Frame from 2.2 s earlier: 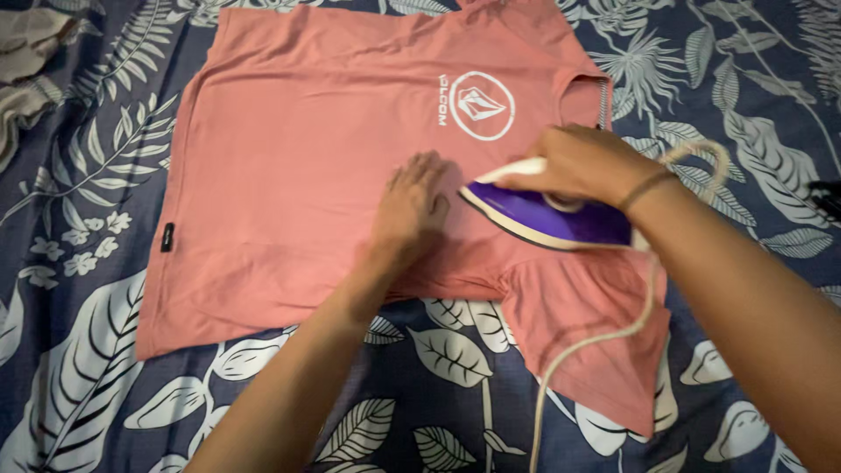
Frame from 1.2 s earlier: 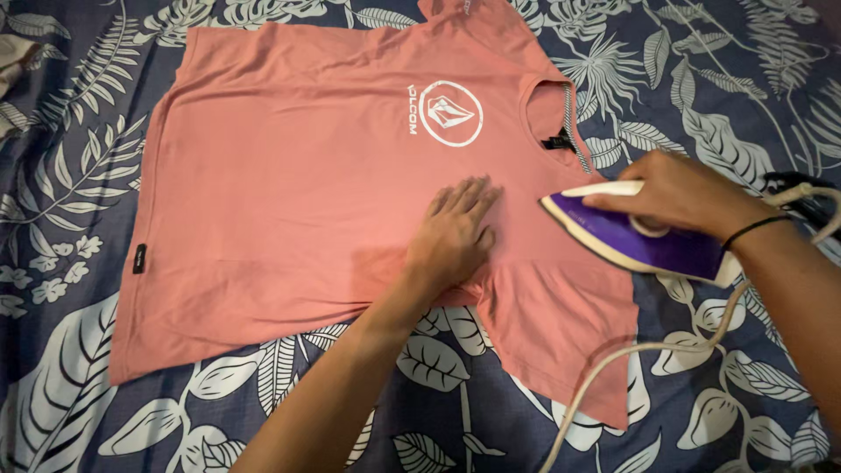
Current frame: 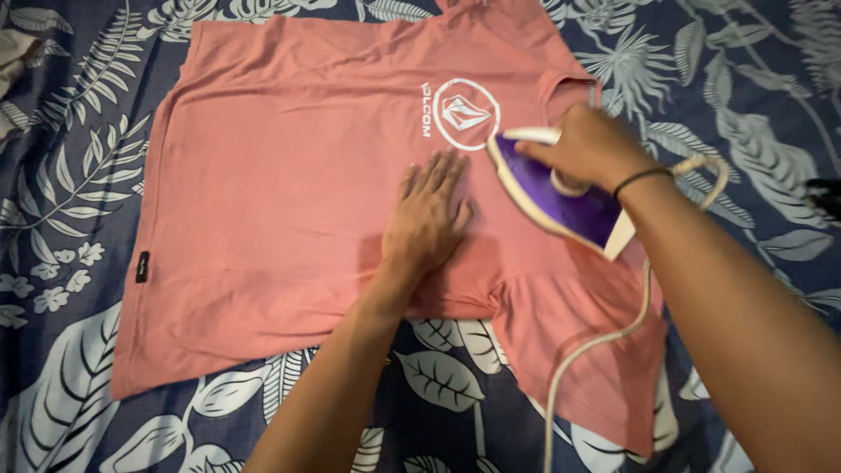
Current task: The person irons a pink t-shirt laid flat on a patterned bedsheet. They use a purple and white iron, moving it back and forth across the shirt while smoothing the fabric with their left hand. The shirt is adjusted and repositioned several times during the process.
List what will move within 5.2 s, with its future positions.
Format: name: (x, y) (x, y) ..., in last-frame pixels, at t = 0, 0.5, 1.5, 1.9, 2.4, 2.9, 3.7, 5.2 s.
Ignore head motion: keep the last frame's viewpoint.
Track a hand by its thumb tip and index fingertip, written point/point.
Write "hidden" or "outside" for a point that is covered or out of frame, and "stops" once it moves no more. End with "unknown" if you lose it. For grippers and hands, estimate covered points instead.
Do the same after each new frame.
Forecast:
purple and white iron: (560, 193) (540, 225) (735, 124) (817, 82) (777, 95) (734, 110) stops
pink t-shirt: (368, 204) (368, 204) (368, 204) (368, 204) (368, 204) (368, 204) (379, 202) (385, 263)
left hand: (468, 202)/(458, 154) (465, 204)/(454, 156) (463, 205)/(453, 156) (461, 203)/(452, 158) (463, 202)/(453, 155) (467, 189)/(464, 149) (234, 257)/(191, 215) (94, 273)/(82, 256)
right hand: (519, 153)/(570, 151) (499, 187)/(535, 182) (787, 104)/(784, 117) outside (800, 111)/(794, 113) (574, 153)/(588, 120) (601, 280)/(656, 230) (687, 303)/(691, 278)

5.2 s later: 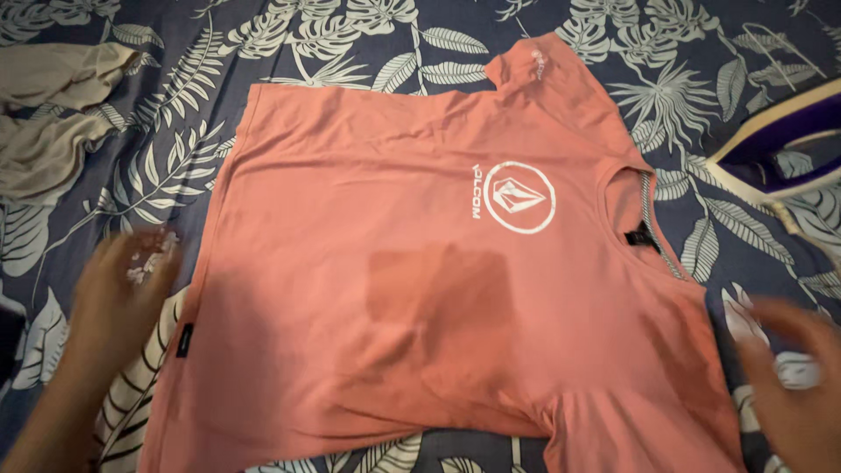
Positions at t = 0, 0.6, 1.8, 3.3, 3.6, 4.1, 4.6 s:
pink t-shirt: (427, 269) (428, 261) (424, 253) (431, 250) (432, 248) (436, 248) (425, 245)
left hand: (176, 256)/(165, 241) (244, 106)/(248, 106) (385, 106)/(387, 106) (524, 201)/(522, 161) (524, 202)/(523, 162) (523, 202)/(524, 164) (622, 216)/(627, 199)
right hand: (731, 328)/(735, 305) (513, 125)/(522, 99) (485, 149)/(487, 108) (611, 176)/(622, 151) (644, 186)/(663, 169) (656, 183)/(663, 172) (629, 133)/(625, 131)

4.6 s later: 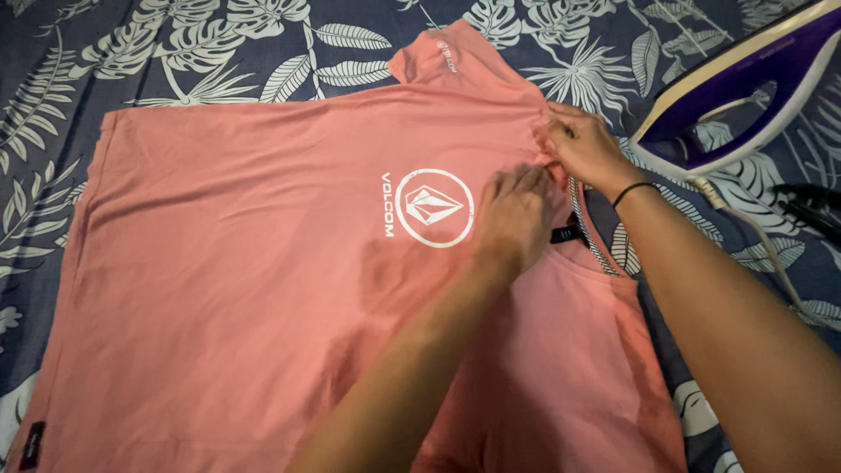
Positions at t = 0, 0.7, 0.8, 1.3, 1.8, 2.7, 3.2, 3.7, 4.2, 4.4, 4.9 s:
purple and white iron: (729, 100) (729, 100) (729, 100) (729, 100) (729, 100) (515, 251) (491, 198) (511, 241) (482, 223) (480, 182) (489, 251)
left hand: (548, 210)/(552, 191) (464, 205)/(463, 177) (466, 212)/(467, 174) (460, 207)/(448, 162) (466, 212)/(465, 170) (417, 220)/(410, 179) (417, 224)/(405, 180) (415, 222)/(401, 174) (416, 226)/(404, 181) (417, 227)/(404, 179) (408, 226)/(395, 168)
right hand: (547, 119)/(545, 117) (510, 140)/(523, 121) (509, 142)/(530, 109) (447, 188)/(453, 147) (655, 157)/(702, 122) (478, 213)/(513, 198) (471, 156)/(495, 135) (466, 207)/(491, 198) (455, 183)/(486, 166) (458, 141)/(491, 128) (443, 222)/(467, 217)

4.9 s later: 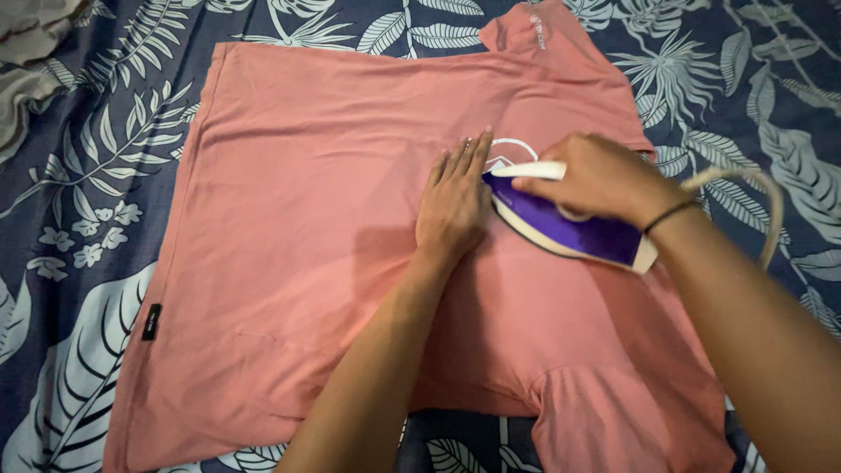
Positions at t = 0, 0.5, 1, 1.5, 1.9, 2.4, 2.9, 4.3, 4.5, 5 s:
purple and white iron: (568, 217) (534, 164) (553, 158) (528, 186) (522, 146) (551, 171) (535, 172) (520, 151) (520, 127) (517, 188)
left hand: (485, 187)/(484, 129) (489, 185)/(481, 131) (385, 174)/(383, 128) (222, 82)/(225, 72) (224, 70)/(230, 57) (364, 64)/(370, 65) (379, 61)/(388, 60) (445, 172)/(443, 127) stops
right hand: (525, 185)/(544, 185) (514, 128)/(546, 114) (514, 126)/(552, 123) (501, 161)/(534, 152) (506, 112)/(544, 110) (509, 135)/(543, 142) (509, 139)/(547, 136) (499, 120)/(534, 110) (499, 92)/(538, 86) (478, 169)/(510, 156)

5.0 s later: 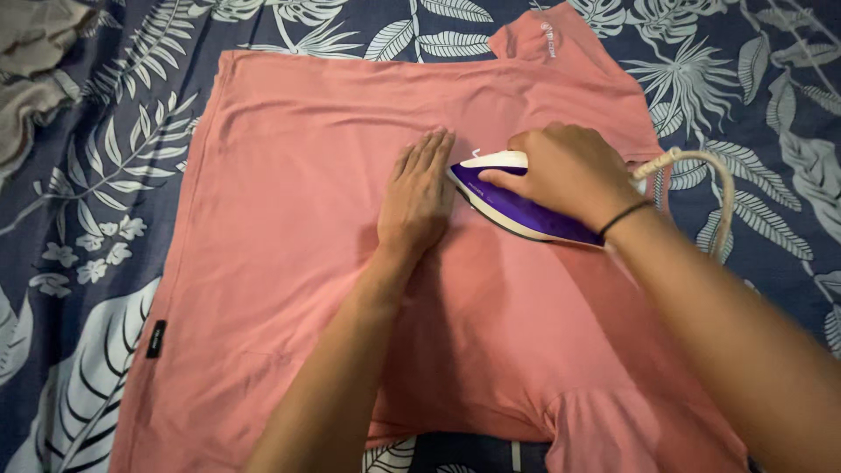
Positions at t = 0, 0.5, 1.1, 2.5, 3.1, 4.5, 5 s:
purple and white iron: (528, 201) (513, 151) (519, 206) (487, 189) (496, 158) (476, 196) (468, 147)
left hand: (446, 181)/(445, 133) (449, 188)/(454, 141) (241, 175)/(213, 129) (370, 188)/(356, 141) stops
right hand: (487, 181)/(520, 167) (484, 113)/(526, 100) (474, 181)/(509, 173) (451, 158)/(490, 143) (449, 124)/(498, 114) (433, 177)/(472, 173) (436, 110)/(475, 98)

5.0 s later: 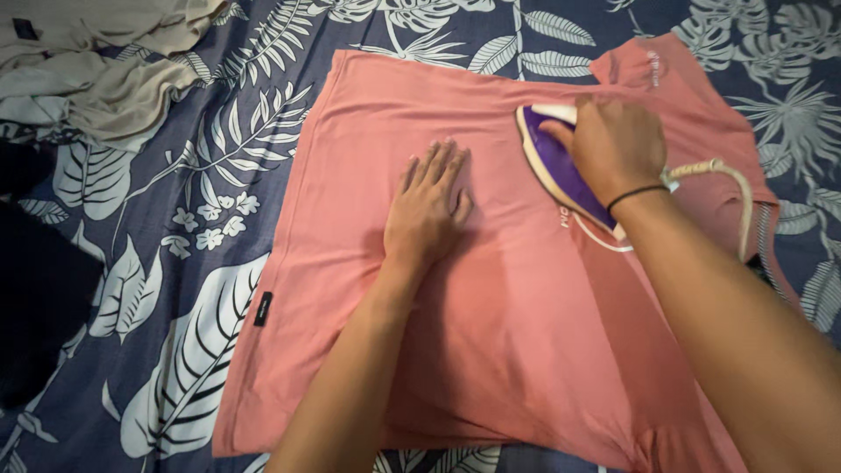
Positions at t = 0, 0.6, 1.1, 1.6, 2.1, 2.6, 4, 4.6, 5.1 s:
purple and white iron: (568, 167) (581, 213) (567, 178) (580, 194) (647, 238) (521, 223) (575, 211) (574, 272) (564, 211)
left hand: (463, 195)/(459, 148) (465, 195)/(461, 148) (464, 196)/(459, 148) (466, 196)/(461, 145) (345, 182)/(332, 133) (350, 179)/(340, 134) (489, 222)/(478, 160) (471, 209)/(480, 164) (473, 210)/(481, 163)
right hand: (543, 127)/(583, 120) (540, 184)/(584, 191) (541, 138)/(580, 128) (542, 163)/(579, 167) (601, 213)/(635, 222) (475, 211)/(505, 188) (539, 176)/(585, 166) (534, 247)/(562, 227) (535, 177)/(572, 166)

